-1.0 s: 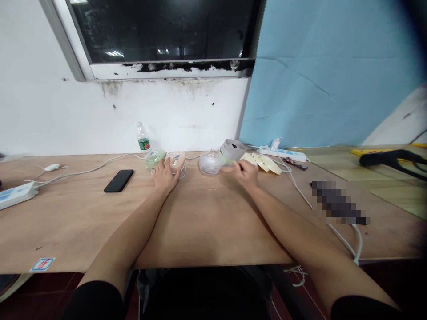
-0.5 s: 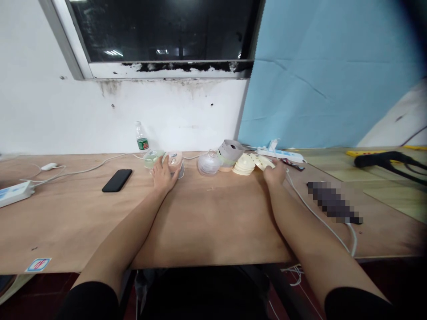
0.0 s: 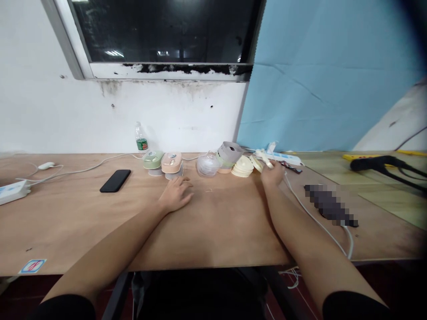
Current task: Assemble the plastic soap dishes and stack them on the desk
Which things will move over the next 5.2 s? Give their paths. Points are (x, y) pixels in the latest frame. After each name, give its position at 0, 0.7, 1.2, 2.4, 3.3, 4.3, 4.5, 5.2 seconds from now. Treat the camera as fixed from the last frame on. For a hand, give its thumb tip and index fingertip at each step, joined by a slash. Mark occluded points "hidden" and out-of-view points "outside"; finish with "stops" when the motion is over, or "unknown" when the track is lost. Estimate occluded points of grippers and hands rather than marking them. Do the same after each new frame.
cream soap dish tray: (241, 174) (195, 194) (198, 195) (197, 199) (197, 199) hidden hidden hidden
gray slotted soap dish body: (230, 152) (230, 152) (230, 152) (234, 147) (197, 187) (203, 193) stops
clear plastic lid: hidden hidden hidden hidden (208, 163) (209, 164) (202, 167) (203, 188)
left hand: (192, 194)/(193, 186) (191, 193)/(189, 187) (185, 193)/(194, 187) (188, 192)/(193, 187) (185, 181)/(181, 185) (189, 186)/(187, 183) (187, 182)/(183, 168) (189, 183)/(186, 190)

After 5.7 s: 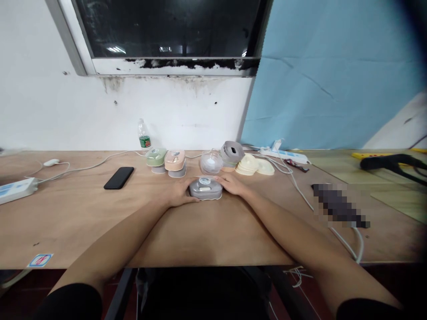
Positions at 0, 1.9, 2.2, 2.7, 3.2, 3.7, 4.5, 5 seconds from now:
gray slotted soap dish body: (206, 190) (156, 148) stops
clear plastic lid: (206, 185) (156, 145) stops
cream soap dish tray: (248, 164) (248, 164) (248, 164) (247, 164) (244, 162) (246, 163) (199, 169) (203, 195)
left hand: (199, 201)/(199, 178) (158, 152)/(140, 145) (170, 166)/(159, 152) (194, 196)/(195, 189) (191, 195)/(192, 189) (191, 195)/(192, 189) (178, 172)/(184, 168) (190, 190)/(190, 189)
right hand: (215, 177)/(223, 186) (213, 177)/(219, 184) (247, 158)/(244, 164) (257, 160)/(258, 158) (239, 162)/(245, 152) (241, 165)/(245, 161) (211, 184)/(209, 180) (227, 167)/(225, 163)

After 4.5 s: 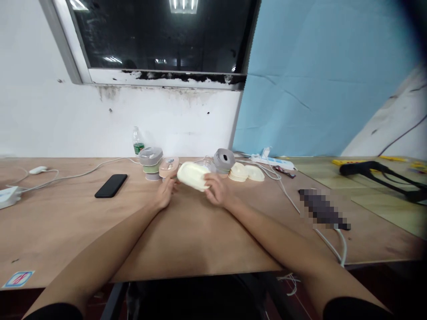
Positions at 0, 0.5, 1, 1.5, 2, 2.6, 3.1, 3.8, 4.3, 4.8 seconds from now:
cream soap dish tray: (193, 176) (197, 202) (197, 202) (197, 202) (197, 202) hidden hidden hidden hidden hidden
gray slotted soap dish body: (224, 158) (224, 158) (228, 157) (224, 159) (199, 187) (198, 199) (198, 198) (195, 194) stops
clear plastic lid: (205, 169) (205, 169) (205, 169) (205, 169) (205, 169) (205, 169) (205, 169) (204, 172) (196, 180) (193, 188)
left hand: (172, 179)/(178, 175) (184, 197)/(184, 196) (184, 196)/(186, 196) (185, 193)/(185, 185) (184, 194)/(183, 187) (187, 194)/(177, 203) (185, 191)/(182, 190) (191, 206)/(188, 185) (187, 194)/(181, 174) (189, 197)/(185, 181)
right hand: (205, 191)/(203, 186) (220, 173)/(218, 170) (227, 171)/(227, 168) (221, 174)/(230, 170) (208, 190)/(207, 183) (204, 192)/(205, 193) (212, 177)/(210, 171) (214, 178)/(216, 176) (209, 183)/(212, 183) (205, 182)/(213, 192)

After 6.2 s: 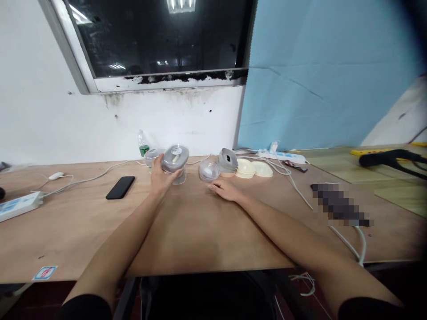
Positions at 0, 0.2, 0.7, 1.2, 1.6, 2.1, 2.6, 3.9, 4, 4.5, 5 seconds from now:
cream soap dish tray: (263, 169) (263, 169) (263, 169) (256, 167) (257, 169) (250, 145) (201, 198) (202, 202) (202, 202) hidden hidden
gray slotted soap dish body: (228, 159) (228, 159) (228, 159) (228, 159) (228, 159) (228, 159) (228, 159) (202, 182) (202, 184) (202, 197) (202, 197)
left hand: (180, 170)/(163, 154) (178, 167)/(161, 155) (176, 165)/(159, 156) (198, 199)/(199, 194) (195, 198)/(194, 194) (193, 191)/(193, 183) (195, 197)/(194, 192) (189, 186)/(188, 175) (189, 185)/(187, 173) (190, 190)/(191, 192) (192, 187)/(190, 187)
right hand: (208, 185)/(216, 192) (207, 187)/(216, 192) (223, 173)/(225, 180) (260, 170)/(259, 165) (255, 176)/(257, 172) (250, 162)/(251, 159) (211, 186)/(212, 187) (215, 181)/(216, 177) (215, 180)/(217, 182) (210, 186)/(219, 192) (215, 181)/(214, 180)

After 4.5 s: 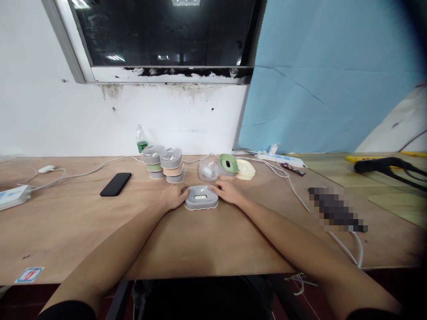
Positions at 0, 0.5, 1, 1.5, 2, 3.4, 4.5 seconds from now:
gray slotted soap dish body: (202, 197) (202, 197) (202, 197) (202, 197) (200, 199) (195, 194) (193, 179)
clear plastic lid: (209, 168) (209, 168) (203, 173) (201, 183) (200, 193) (196, 188) (193, 174)
left hand: (190, 189)/(189, 191) (191, 187)/(189, 186) (190, 184)/(186, 170) (193, 187)/(191, 176) (194, 192)/(191, 185) (199, 199)/(193, 187) (192, 189)/(194, 179)
right hand: (210, 186)/(219, 192) (215, 181)/(214, 179) (217, 179)/(219, 178) (213, 182)/(222, 191) (210, 203)/(223, 199) (214, 184)/(212, 179) (250, 167)/(250, 163)

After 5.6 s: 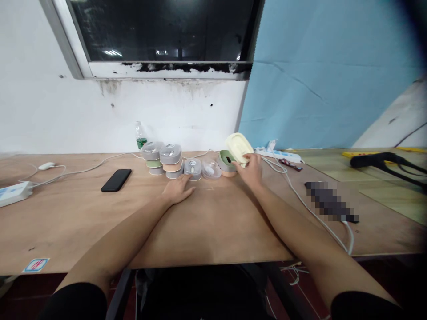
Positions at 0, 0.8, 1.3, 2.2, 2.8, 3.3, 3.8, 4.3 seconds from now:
cream soap dish tray: (240, 149) (200, 199) (201, 199) (201, 199) hidden hidden hidden hidden
green slotted soap dish body: (226, 160) (226, 160) (228, 159) (205, 176) (201, 194) stops
clear plastic lid: (211, 168) (211, 168) (211, 168) (211, 168) (211, 168) (211, 168) (211, 164) (201, 184)
left hand: (194, 188)/(193, 176) (193, 192)/(197, 188) (193, 188)/(194, 186) (191, 182)/(186, 165) (192, 187)/(192, 187) (189, 185)/(193, 184) (189, 186)/(193, 186) (191, 183)/(192, 177)
right hand: (235, 162)/(243, 157) (217, 175)/(214, 170) (227, 168)/(226, 163) (221, 172)/(218, 162) (208, 182)/(206, 179) (212, 178)/(211, 176) (217, 170)/(221, 169) (210, 174)/(218, 185)

